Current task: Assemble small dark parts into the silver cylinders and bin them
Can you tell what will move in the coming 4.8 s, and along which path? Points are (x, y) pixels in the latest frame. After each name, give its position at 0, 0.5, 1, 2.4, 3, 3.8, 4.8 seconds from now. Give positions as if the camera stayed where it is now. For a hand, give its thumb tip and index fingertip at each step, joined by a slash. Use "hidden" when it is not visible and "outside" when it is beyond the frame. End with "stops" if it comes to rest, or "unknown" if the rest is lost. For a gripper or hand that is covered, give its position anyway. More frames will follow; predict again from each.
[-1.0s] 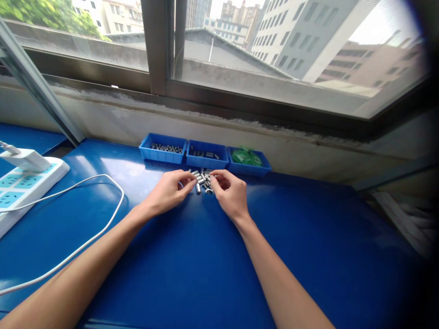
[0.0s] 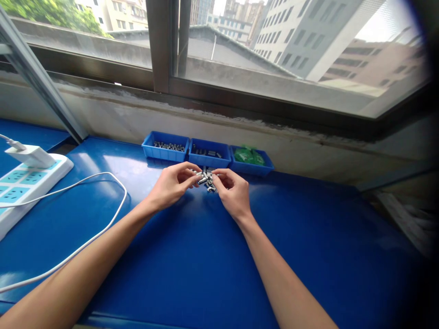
silver cylinder: (200, 175) (202, 180) (209, 175) (208, 167) hidden hidden hidden
silver cylinder: hidden hidden hidden hidden (182, 173) (202, 181) (215, 153)
left hand: (204, 176)/(204, 173) (207, 177)/(201, 174) (199, 165)/(194, 177) (177, 154)/(185, 167) (184, 174)/(183, 174) (206, 186)/(205, 180) (193, 182)/(196, 182)
right hand: (213, 176)/(211, 174) (202, 183)/(201, 177) (207, 178)/(206, 176) (209, 165)/(207, 167) (214, 174)/(212, 177) (205, 180)/(204, 178) (216, 151)/(214, 152)

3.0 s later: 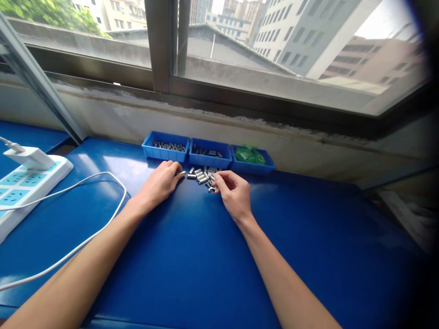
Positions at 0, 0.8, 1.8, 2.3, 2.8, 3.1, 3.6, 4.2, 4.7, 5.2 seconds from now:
silver cylinder: (182, 174) (203, 181) (216, 153) hidden hidden hidden hidden hidden hidden hidden
silver cylinder: hidden hidden (191, 171) (194, 174) (201, 175) (200, 177) (212, 158) (212, 155) hidden hidden
left hand: (185, 174)/(184, 175) (207, 186)/(206, 181) (193, 183)/(197, 183) (198, 177)/(199, 174) (204, 177)/(201, 174) (203, 173)/(199, 174) (195, 178)/(200, 168) (192, 182)/(200, 179) (199, 171)/(198, 163) (202, 174)/(195, 159)
right hand: (215, 174)/(213, 177) (206, 180)/(205, 179) (216, 150)/(214, 151) (216, 169)/(214, 166) (207, 174)/(204, 171) (202, 177)/(199, 176) (215, 159)/(215, 157) (213, 158)/(210, 156) (205, 177)/(203, 173) (202, 181)/(200, 174)

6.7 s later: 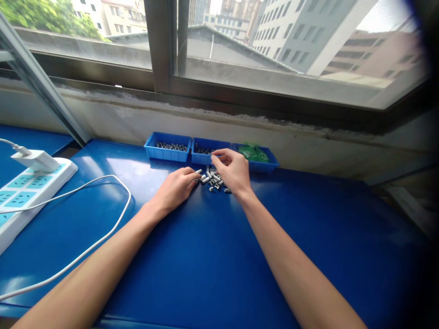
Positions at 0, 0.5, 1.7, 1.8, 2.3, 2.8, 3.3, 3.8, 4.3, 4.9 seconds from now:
silver cylinder: (198, 172) (196, 174) (210, 174) (210, 170) (215, 151) hidden hidden hidden hidden hidden
silver cylinder: hidden hidden hidden hidden (204, 184) (195, 183) (197, 174) (200, 182) (208, 173) (220, 152)
left hand: (197, 181)/(203, 179) (200, 168)/(195, 152) (201, 173)/(204, 166) (204, 184)/(211, 175) (203, 186)/(203, 188) (198, 186)/(199, 184) (202, 170)/(200, 166) (205, 172)/(202, 170) (199, 175)/(201, 172) (196, 181)/(201, 179)
right hand: (213, 156)/(211, 156) (210, 179)/(207, 172) (209, 178)/(210, 174) (212, 170)/(213, 168) (217, 151)/(216, 148) (213, 176)/(208, 176) (209, 180)/(206, 173) (201, 183)/(201, 178) (212, 173)/(213, 171) (220, 150)/(221, 149)

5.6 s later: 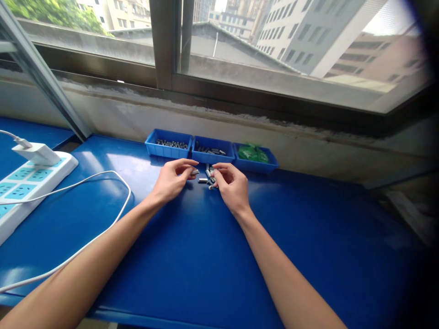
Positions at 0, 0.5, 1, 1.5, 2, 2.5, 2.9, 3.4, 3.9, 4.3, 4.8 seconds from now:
silver cylinder: (195, 172) (197, 173) (202, 173) (211, 164) (222, 150) hidden hidden hidden hidden hidden hidden
silver cylinder: (202, 181) (202, 181) (202, 181) (202, 181) (203, 181) (205, 175) (200, 178) (206, 173) (217, 157) (228, 150) hidden
left hand: (199, 167)/(200, 165) (200, 168)/(198, 162) (203, 173)/(198, 164) (202, 174)/(206, 170) (202, 184)/(209, 184) (208, 176)/(211, 169) (206, 168)/(204, 174) (207, 173)/(201, 169) (208, 178)/(210, 176) (210, 194)/(218, 191) (208, 182)/(209, 180)
right hand: (214, 170)/(213, 167) (210, 173)/(208, 170) (203, 179)/(202, 172) (214, 166)/(215, 162) (221, 148)/(222, 146) (224, 171)/(222, 167) (219, 173)/(216, 171) (214, 179)/(213, 170) (220, 158)/(220, 156) (229, 143)/(228, 142) (236, 171)/(234, 169)

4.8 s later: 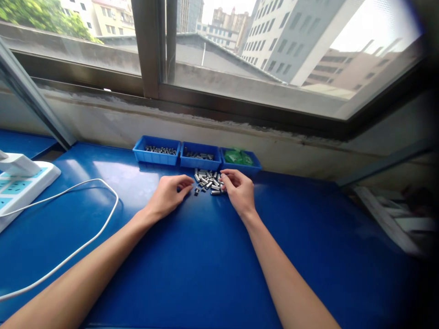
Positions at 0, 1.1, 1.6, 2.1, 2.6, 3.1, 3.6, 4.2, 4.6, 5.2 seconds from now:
small dark part: (191, 186) (160, 149) hidden hidden hidden hidden hidden hidden hidden hidden
small dark part: hidden hidden (200, 190) (199, 182) (199, 186) (196, 184) (180, 171) (182, 174) (183, 176) (184, 170)
left hand: (195, 186)/(197, 184) (164, 151)/(158, 146) (186, 180)/(193, 176) (194, 182)/(199, 173) (199, 187)/(200, 184) (197, 184)/(197, 182) (182, 166)/(180, 166) (179, 174)/(182, 165) (188, 180)/(187, 173) (183, 172)/(189, 171)
right hand: (222, 175)/(220, 173) (204, 185)/(202, 182) (203, 193)/(199, 188) (205, 180)/(205, 176) (202, 182)/(206, 175) (200, 184)/(207, 179) (195, 186)/(199, 187) stops

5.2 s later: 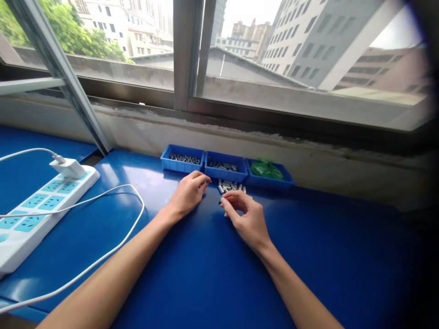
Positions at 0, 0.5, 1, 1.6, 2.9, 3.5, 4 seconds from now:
pile of silver cylinders and small dark parts: (231, 188) (231, 188) (231, 188) (231, 188) (231, 188) (240, 197) (232, 198)
small dark part: (208, 182) (198, 162) hidden hidden hidden hidden hidden
left hand: (207, 183)/(214, 182) (197, 165)/(200, 164) (205, 191)/(211, 189) (206, 193)/(213, 191) (192, 156)/(195, 154) (232, 198)/(232, 184) (227, 198)/(227, 190)
right hand: (222, 201)/(223, 199) (230, 203)/(228, 200) (222, 204)/(218, 200) (227, 194)/(234, 192) (239, 191)/(240, 191) (253, 208)/(248, 186) (240, 206)/(228, 189)

